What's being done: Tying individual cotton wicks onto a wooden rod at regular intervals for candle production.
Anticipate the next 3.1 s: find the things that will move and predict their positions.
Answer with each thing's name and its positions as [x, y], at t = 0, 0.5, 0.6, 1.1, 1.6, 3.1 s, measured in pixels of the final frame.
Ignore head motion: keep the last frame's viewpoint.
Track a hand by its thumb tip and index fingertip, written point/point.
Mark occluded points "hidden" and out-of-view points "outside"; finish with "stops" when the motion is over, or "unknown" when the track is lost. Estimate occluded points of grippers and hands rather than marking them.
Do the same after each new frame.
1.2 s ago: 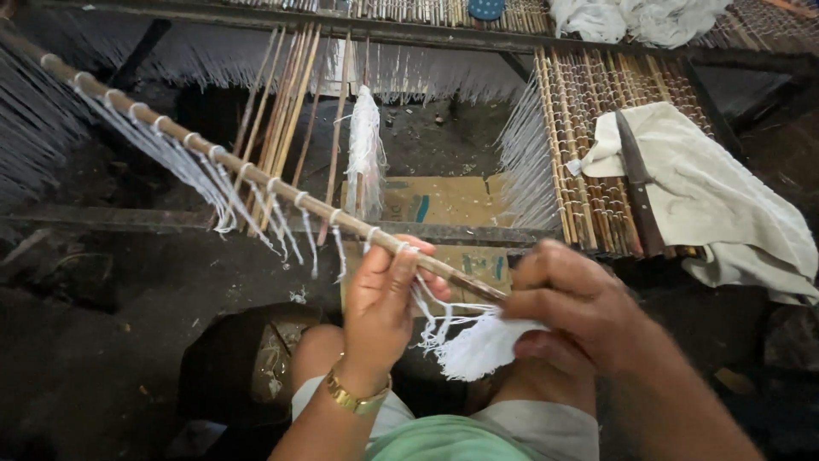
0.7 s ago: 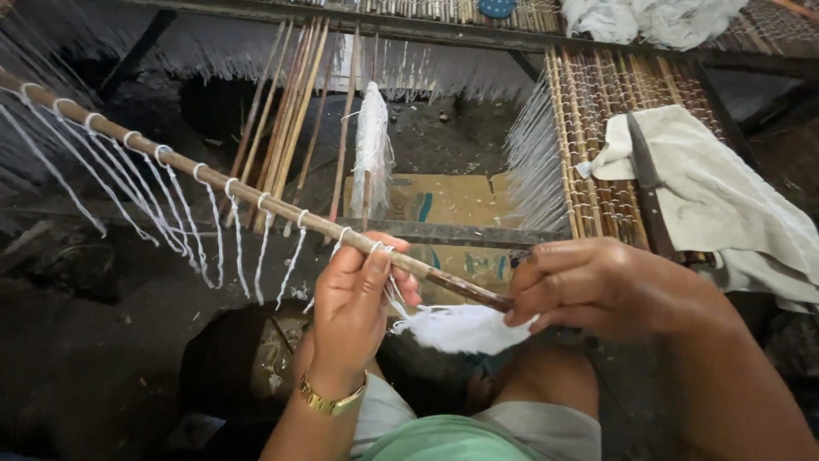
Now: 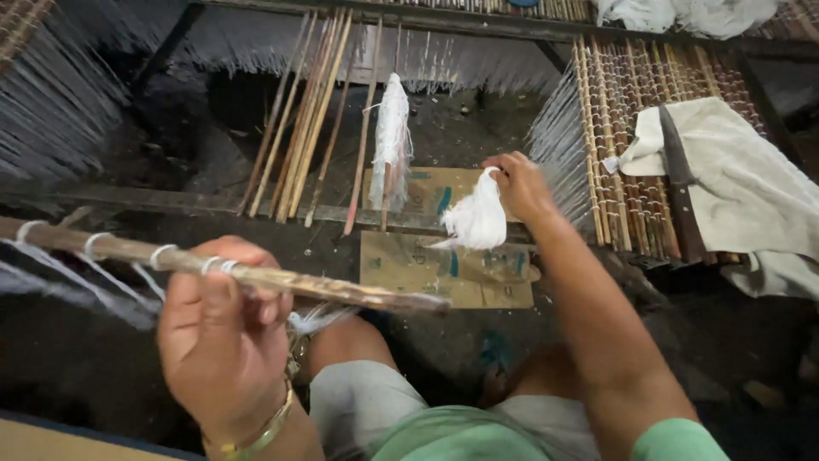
wooden rod with tied wicks: [179, 260] [215, 215] [232, 200] [291, 180] [291, 180] [482, 39]
bundle of white cotton wicks: [476, 218] [478, 245] stops
left hand: [216, 275]/[254, 257] [407, 248]/[422, 233] [434, 251]/[447, 236] [494, 284]/[504, 288] [469, 263]/[487, 253] [479, 275]/[484, 295]
right hand: [492, 168]/[486, 165] [488, 255]/[467, 251] [494, 257]/[476, 244] [519, 263]/[512, 252] [554, 263]/[512, 237] [695, 162]/[666, 129]

